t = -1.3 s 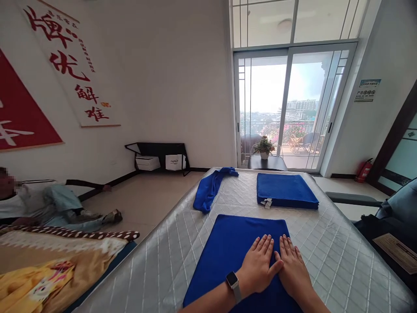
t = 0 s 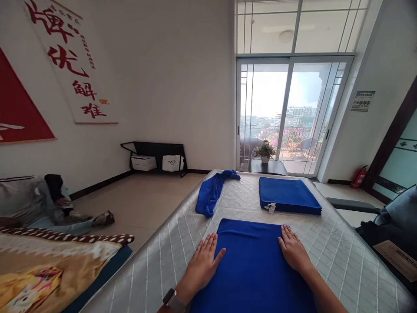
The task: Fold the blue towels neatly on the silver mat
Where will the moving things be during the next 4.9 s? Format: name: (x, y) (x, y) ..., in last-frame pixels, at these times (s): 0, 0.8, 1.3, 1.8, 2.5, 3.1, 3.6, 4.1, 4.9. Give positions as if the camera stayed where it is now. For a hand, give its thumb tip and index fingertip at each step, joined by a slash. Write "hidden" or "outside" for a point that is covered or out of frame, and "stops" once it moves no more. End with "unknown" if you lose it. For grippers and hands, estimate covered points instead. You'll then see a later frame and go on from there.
left hand: (225, 251)/(218, 235) (294, 244)/(289, 230) (247, 232)/(242, 221) (234, 230)/(228, 218) (236, 230)/(226, 218) (289, 241)/(282, 227) (235, 228)/(229, 218) stops

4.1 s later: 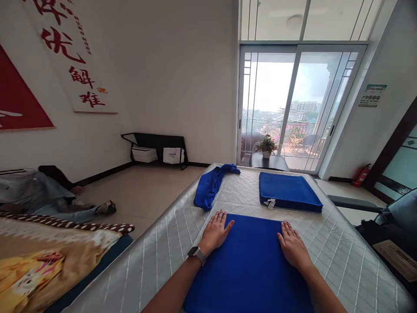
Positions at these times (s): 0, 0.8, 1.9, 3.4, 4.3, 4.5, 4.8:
left hand: (233, 223)/(226, 213) (233, 224)/(226, 213) (243, 238)/(238, 222) (238, 235)/(231, 219) (229, 253)/(225, 233) (228, 255)/(222, 234) (226, 255)/(221, 234)
right hand: (279, 236)/(282, 224) (278, 239)/(281, 227) (279, 239)/(282, 227) (281, 254)/(284, 240) stops

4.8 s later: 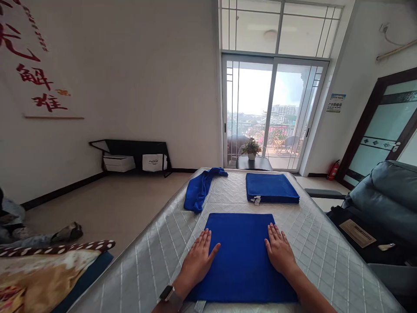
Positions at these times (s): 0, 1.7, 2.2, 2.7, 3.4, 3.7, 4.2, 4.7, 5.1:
right hand: (266, 240)/(269, 227) (271, 273)/(272, 256) (265, 240)/(270, 228) (267, 241)/(269, 229) (266, 241)/(269, 229) (263, 231)/(267, 221) (263, 224)/(266, 215) stops

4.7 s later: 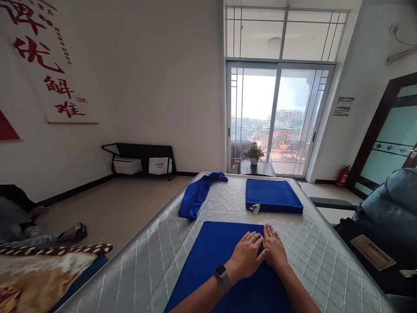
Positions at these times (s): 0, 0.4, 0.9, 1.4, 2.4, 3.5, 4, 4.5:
left hand: (268, 250)/(266, 238) (256, 238)/(253, 226) (217, 231)/(211, 220) (217, 231)/(212, 220) (239, 247)/(236, 232) (210, 246)/(208, 233) unknown
right hand: (263, 240)/(264, 227) (261, 238)/(264, 226) (262, 237)/(264, 226) (258, 244)/(265, 232) (260, 244)/(265, 232) (256, 247)/(261, 236) (255, 246)/(262, 235) (257, 241)/(265, 231)

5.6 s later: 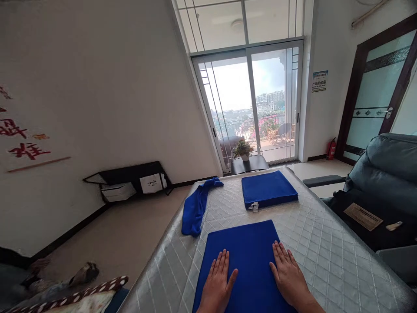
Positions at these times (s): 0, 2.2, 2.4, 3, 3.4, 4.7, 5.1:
left hand: (234, 273)/(229, 253) (226, 289)/(218, 270) (257, 266)/(253, 245) (224, 244)/(216, 234) (222, 244)/(213, 234) (255, 235)/(251, 225) (225, 238)/(217, 229)
right hand: (270, 264)/(272, 247) (264, 243)/(266, 229) (266, 244)/(266, 231) (265, 243)/(267, 229) (264, 239)/(266, 227) (265, 231)/(264, 220) (265, 230)/(264, 219)

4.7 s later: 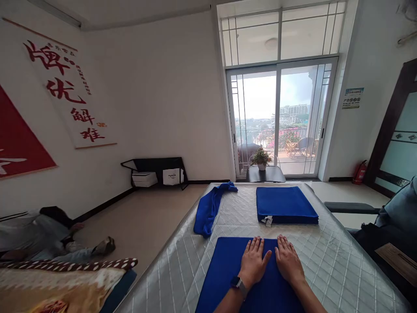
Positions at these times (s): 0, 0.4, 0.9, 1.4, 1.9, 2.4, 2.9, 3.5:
left hand: (267, 253)/(264, 239) (235, 247)/(228, 235) (247, 244)/(239, 233) (264, 256)/(259, 242) (233, 248)/(223, 237) (286, 276)/(283, 255) (232, 266)/(225, 249) (263, 280)/(258, 259)
right hand: (278, 251)/(278, 238) (278, 250)/(278, 237) (274, 256)/(278, 242) (276, 257)/(278, 243) (277, 261)/(279, 246) (281, 278)/(277, 258) (278, 273)/(280, 256) (283, 303)/(285, 280)

